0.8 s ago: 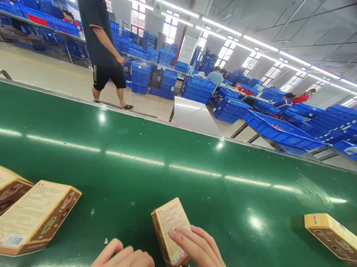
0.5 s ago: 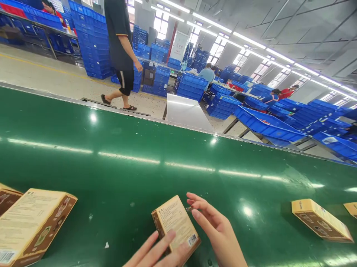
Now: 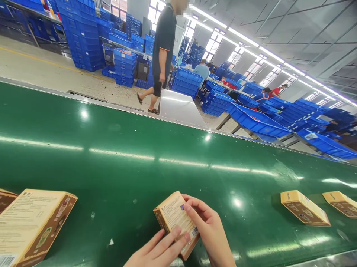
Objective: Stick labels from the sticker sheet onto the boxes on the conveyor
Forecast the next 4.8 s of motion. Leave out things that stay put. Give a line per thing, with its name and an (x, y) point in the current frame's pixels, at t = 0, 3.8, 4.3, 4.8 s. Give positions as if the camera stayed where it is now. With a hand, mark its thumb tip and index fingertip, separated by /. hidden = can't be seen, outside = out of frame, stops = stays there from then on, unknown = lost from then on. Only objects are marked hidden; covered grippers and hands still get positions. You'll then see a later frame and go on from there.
right hand: (185, 203)/(184, 211) (152, 246)/(144, 238) unknown

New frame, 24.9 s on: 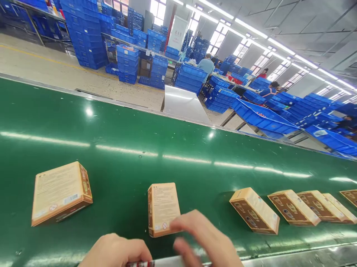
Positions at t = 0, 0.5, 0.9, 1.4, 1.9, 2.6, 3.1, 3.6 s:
small holographic sticker: hidden hidden (203, 201) (209, 199) (222, 199) (235, 198) (245, 196) hidden

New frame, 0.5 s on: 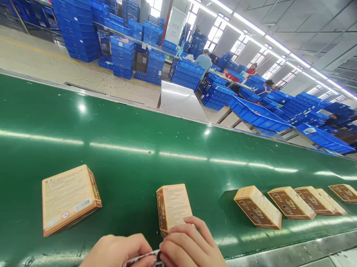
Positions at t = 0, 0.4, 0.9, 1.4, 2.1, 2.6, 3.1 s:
small holographic sticker: hidden (200, 201) (206, 198) (218, 197) (232, 196) (241, 194) hidden

